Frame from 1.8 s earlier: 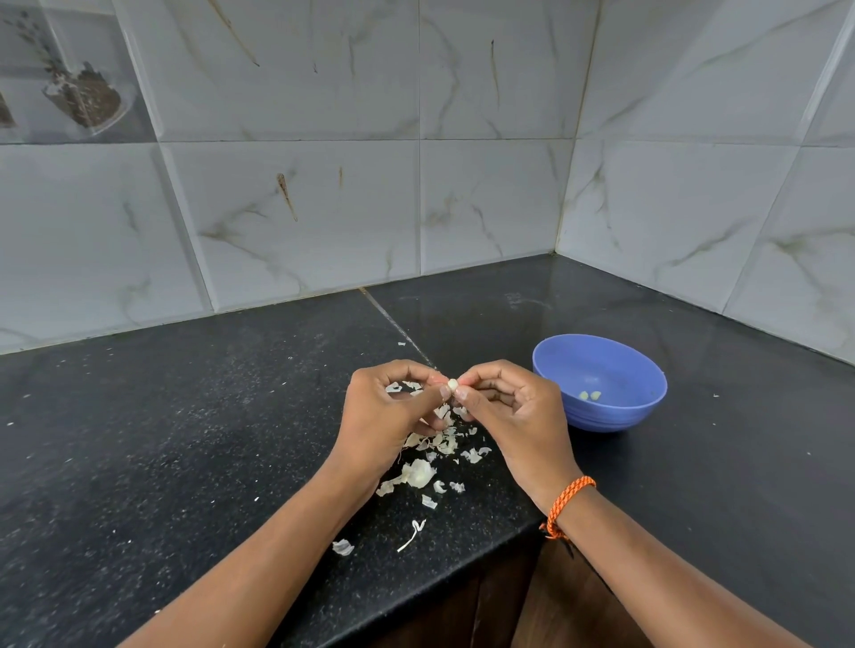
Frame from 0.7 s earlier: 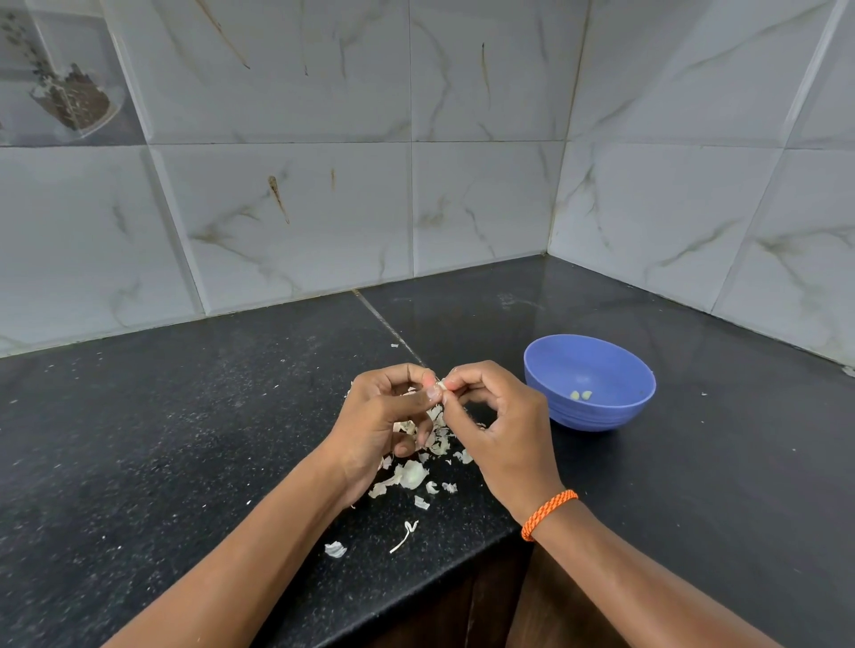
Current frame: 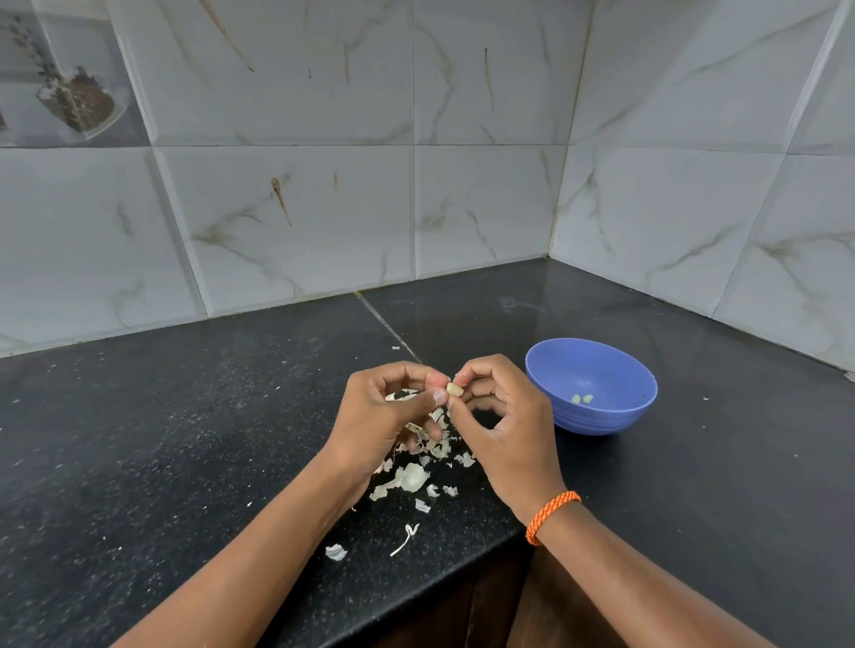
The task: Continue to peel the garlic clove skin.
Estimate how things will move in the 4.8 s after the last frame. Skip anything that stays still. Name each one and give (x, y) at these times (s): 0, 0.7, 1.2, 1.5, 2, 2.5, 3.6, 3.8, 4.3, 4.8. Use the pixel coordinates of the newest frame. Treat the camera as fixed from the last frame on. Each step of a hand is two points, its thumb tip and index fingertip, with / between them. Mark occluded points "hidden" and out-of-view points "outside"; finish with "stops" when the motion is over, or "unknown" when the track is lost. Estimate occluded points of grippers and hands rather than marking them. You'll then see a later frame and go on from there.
small pale garlic clove: (454, 389) (450, 390) (448, 390) (447, 388) (450, 391) (448, 390) (442, 398) (446, 396) (441, 403) (440, 407)
left hand: (445, 394)/(443, 390) (439, 383)/(442, 391) (438, 386)/(437, 399) (437, 385)/(436, 396) (438, 389)/(437, 400) (442, 386)/(441, 401) (435, 395)/(423, 397) (429, 387)/(432, 392) (434, 397)/(437, 408) (433, 404)/(438, 418)
right hand: (448, 396)/(459, 383) (452, 394)/(450, 380) (460, 390)/(451, 383) (460, 389)/(457, 386) (460, 392)/(454, 384) (457, 396)/(450, 377) (446, 409)/(443, 386) (445, 407)/(444, 383) (445, 410)/(438, 392) (446, 413)/(440, 396)

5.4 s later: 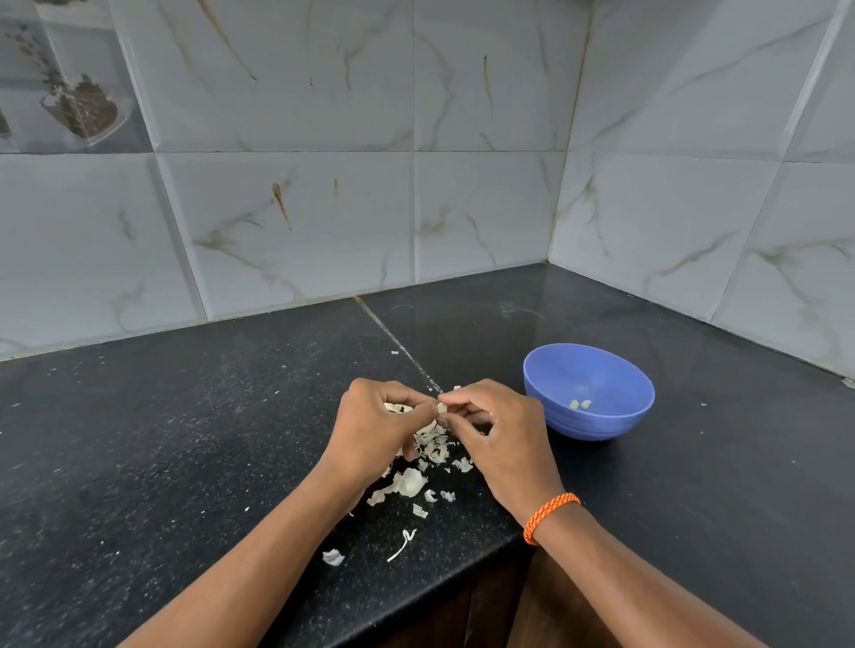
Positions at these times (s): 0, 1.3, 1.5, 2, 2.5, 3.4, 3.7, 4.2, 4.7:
small pale garlic clove: (442, 408) (440, 407) (438, 408) (444, 402) (442, 402) (446, 397) (451, 396) (455, 394) (444, 397)
left hand: (434, 404)/(439, 414) (429, 401)/(437, 417) (427, 404)/(433, 423) (430, 395)/(438, 416) (428, 395)/(435, 414) (435, 390)/(436, 407) (439, 400)/(419, 419) (440, 400)/(446, 399) (442, 400)/(438, 399)
right hand: (445, 416)/(442, 398) (442, 414)/(436, 389) (440, 415)/(434, 391) (445, 411)/(444, 389) (444, 411)/(443, 390) (456, 401)/(446, 382) (462, 398)/(447, 381) (467, 394)/(451, 386) (457, 400)/(450, 396)

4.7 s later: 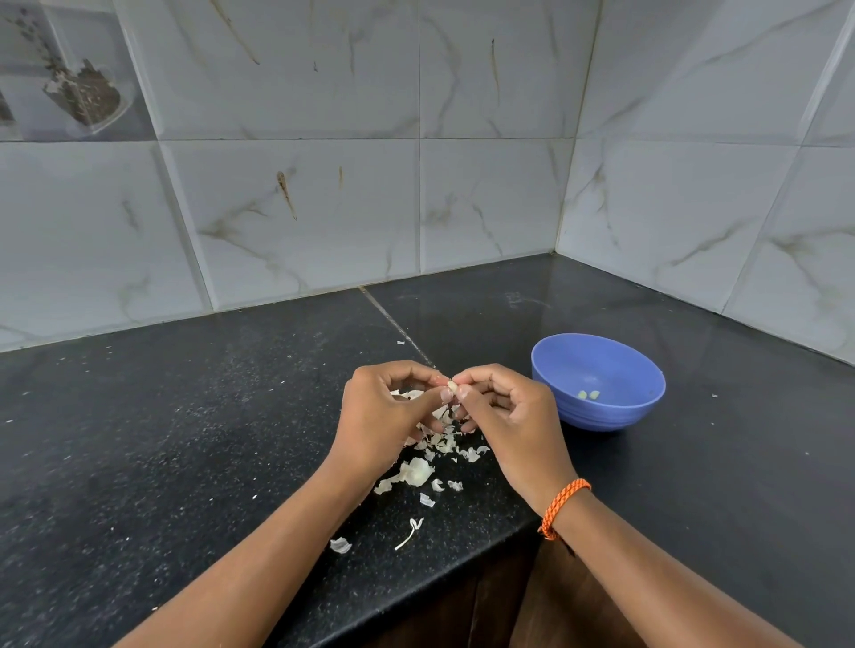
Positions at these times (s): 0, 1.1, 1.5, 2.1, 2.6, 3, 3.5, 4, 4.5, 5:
left hand: (449, 390)/(446, 388) (457, 394)/(461, 379) (445, 385)/(445, 372) (454, 393)/(458, 381) (453, 386)/(459, 373) (441, 380)/(451, 362) (448, 385)/(465, 370) (453, 393)/(475, 380) (454, 398)/(471, 376) (445, 384)/(457, 368)
right hand: (464, 389)/(457, 386) (471, 386)/(462, 380) (461, 388)/(455, 375) (462, 386)/(462, 391) (473, 376)/(469, 382) (474, 375)/(459, 367) (464, 385)/(459, 375) (462, 388)/(455, 369) (458, 388)/(457, 381) (457, 388)/(458, 382)

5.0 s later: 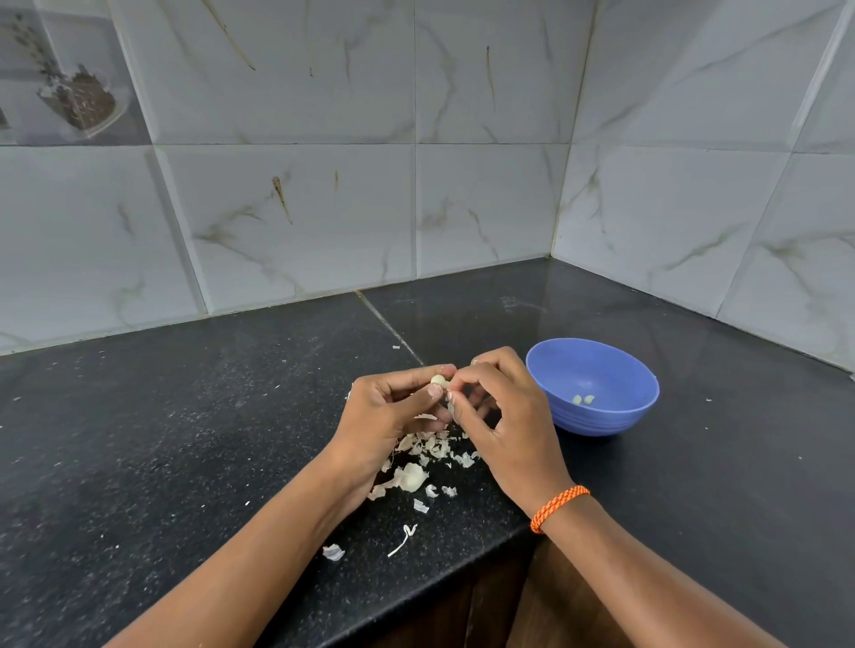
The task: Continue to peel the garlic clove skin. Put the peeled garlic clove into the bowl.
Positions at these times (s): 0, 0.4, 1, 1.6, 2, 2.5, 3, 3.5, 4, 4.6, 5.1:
small pale garlic clove: (438, 381) (426, 372) (426, 381) (442, 390) (504, 345) hidden hidden hidden hidden hidden hidden
garlic clove with papery skin: hidden hidden hidden hidden hidden hidden hidden (386, 417) (400, 399) (411, 393) (407, 386)
left hand: (439, 389)/(451, 373) (427, 381)/(437, 366) (421, 380)/(430, 378) (438, 392)/(434, 366) (414, 378)/(429, 362) (399, 383)/(413, 368) (379, 423)/(391, 418) (380, 419)/(387, 414) (400, 396)/(397, 403) (407, 395)/(401, 398) (405, 386)/(397, 384)
right hand: (451, 394)/(451, 388) (471, 383)/(458, 378) (472, 386)/(454, 375) (451, 396)/(441, 356) (507, 345)/(499, 348) (550, 350)/(534, 351) (389, 421)/(387, 421) (410, 419)/(397, 425) (403, 396)/(400, 394) (425, 384)/(414, 391) (427, 383)/(412, 373)

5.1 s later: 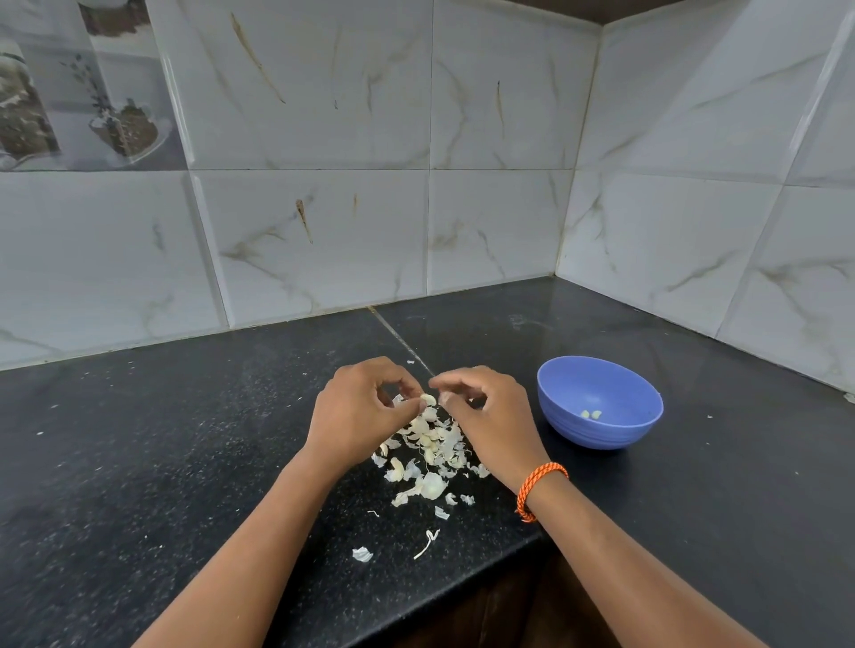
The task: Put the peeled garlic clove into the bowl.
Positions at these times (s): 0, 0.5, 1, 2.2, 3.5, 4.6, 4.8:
garlic clove with papery skin: (429, 399) (441, 393) (464, 410) (452, 434) (455, 409) (458, 413) (461, 413)
left hand: (426, 400)/(419, 398) (427, 405)/(427, 396) (435, 411)/(427, 400) (425, 405)/(432, 400) (449, 406)/(451, 406) (452, 415)/(449, 421) (453, 416)/(450, 421)
right hand: (447, 397)/(434, 387) (452, 392)/(446, 374) (467, 407)/(462, 393) (453, 439)/(450, 435) (475, 409)/(461, 404) (471, 411)/(457, 408) (472, 411)/(458, 410)

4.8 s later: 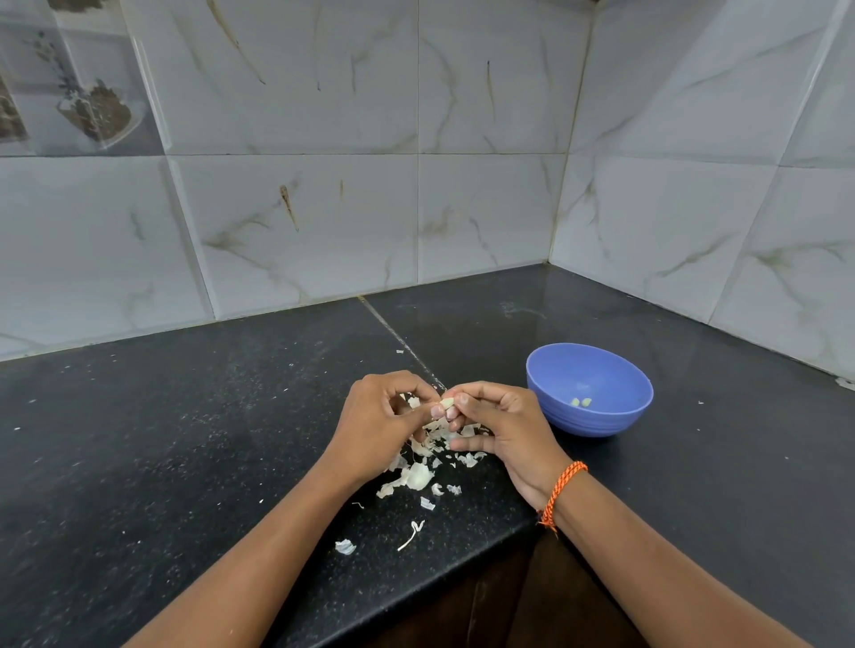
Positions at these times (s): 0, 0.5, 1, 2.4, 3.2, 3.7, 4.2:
garlic clove with papery skin: (448, 402) (443, 403) (447, 393) (446, 385) stops
left hand: (440, 405)/(436, 411) (432, 405)/(431, 411) (440, 396)/(444, 400) (440, 387)/(443, 371) (441, 388)/(438, 395) (434, 388)/(436, 394) (435, 382)/(436, 395)
right hand: (458, 400)/(444, 400) (456, 395)/(442, 392) (455, 390)/(447, 378) (451, 391)/(460, 371) (449, 390)/(462, 388) (450, 392)/(456, 375) (449, 385)/(449, 373)

